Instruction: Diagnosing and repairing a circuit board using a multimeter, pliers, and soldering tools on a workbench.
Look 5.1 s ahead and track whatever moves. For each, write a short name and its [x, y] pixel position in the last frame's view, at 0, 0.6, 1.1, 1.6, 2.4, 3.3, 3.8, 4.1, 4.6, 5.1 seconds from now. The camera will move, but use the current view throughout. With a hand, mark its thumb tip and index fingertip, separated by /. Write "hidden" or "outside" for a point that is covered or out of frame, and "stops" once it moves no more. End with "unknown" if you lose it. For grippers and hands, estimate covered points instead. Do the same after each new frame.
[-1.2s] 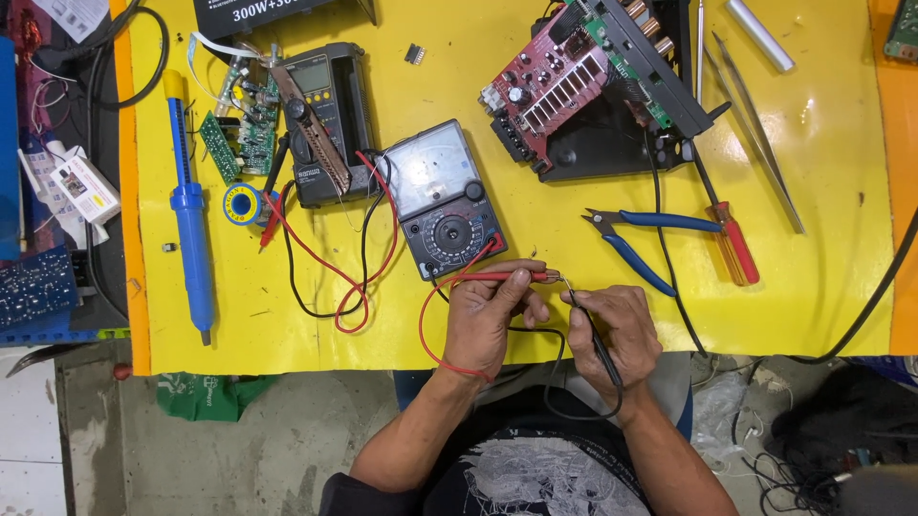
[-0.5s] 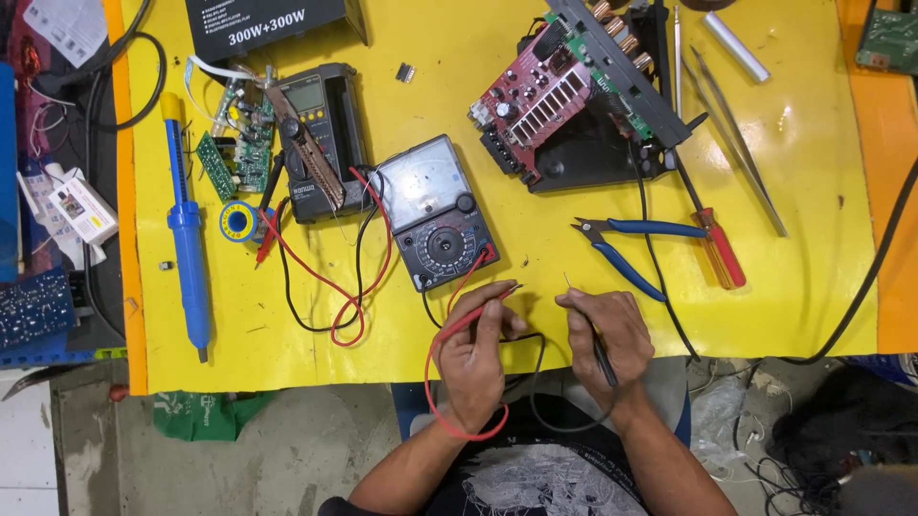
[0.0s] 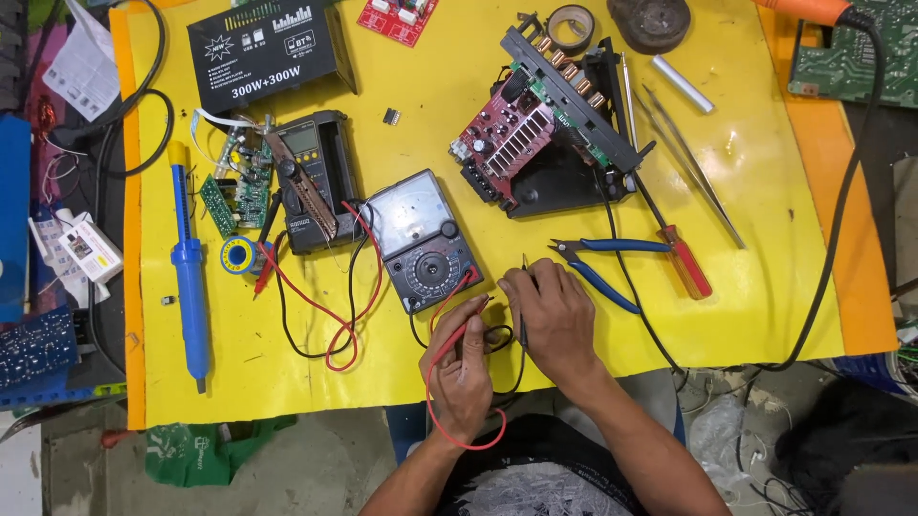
red multimeter probe: [460, 331] [469, 329] [444, 339] [476, 310] [482, 302] [498, 321] [513, 358] [481, 331] [475, 323] [496, 336]
black multimeter probe: [524, 312] [543, 345] [579, 317] [559, 318] [580, 327] [579, 320] [601, 307] [579, 331] [585, 354] [589, 356]
tiny electronic component: [489, 297] [506, 306] hidden hidden [535, 289] [529, 294] [534, 303] [523, 303] [525, 316] [534, 310]
left hand: [478, 323]/[481, 301] [489, 323]/[499, 309] [470, 320]/[486, 307] [516, 285]/[525, 283] [526, 291]/[531, 297] [524, 295]/[524, 297] [530, 310]/[523, 307] [515, 308]/[514, 310] [519, 315]/[521, 324] [528, 314]/[529, 313]
right hand: [504, 282]/[513, 283] [513, 316]/[519, 303] [536, 290]/[537, 294] [530, 275]/[526, 284] [534, 297]/[543, 276] [541, 285]/[539, 290] [541, 298]/[544, 311] [531, 308]/[535, 300] [536, 321]/[533, 309] [540, 313]/[547, 303]

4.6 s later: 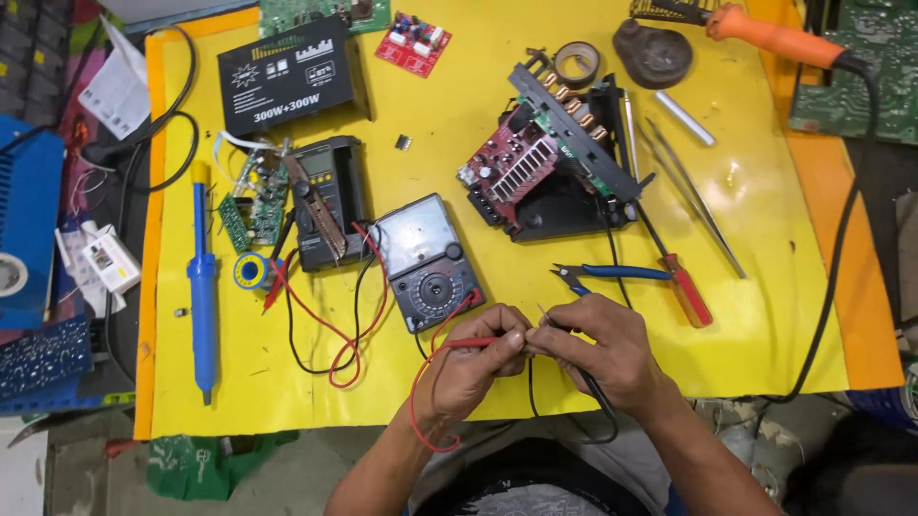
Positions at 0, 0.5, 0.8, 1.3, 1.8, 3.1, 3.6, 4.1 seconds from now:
red multimeter probe: [478, 343] [498, 356] [502, 362] [501, 360] [478, 369] [525, 443] [495, 389] [525, 384]
black multimeter probe: [585, 377] [589, 379] [596, 371] [597, 369] [587, 366] [553, 406] [504, 369] [535, 364]
tiny electronic component: [526, 337] [535, 331] [540, 328] [543, 333] [503, 324] [543, 348] hidden hidden
left hand: [521, 336]/[523, 345] [529, 335]/[530, 335] [531, 338]/[534, 330] [538, 337]/[539, 334] [496, 333]/[494, 330] [559, 418]/[546, 361] [521, 345]/[517, 322] [544, 351]/[547, 328]
right hand: [537, 343]/[535, 330] [541, 334]/[548, 325] [549, 332]/[552, 327] [551, 334]/[553, 331] [546, 336]/[547, 317] [542, 360]/[547, 330] outside [904, 138]/[894, 125]

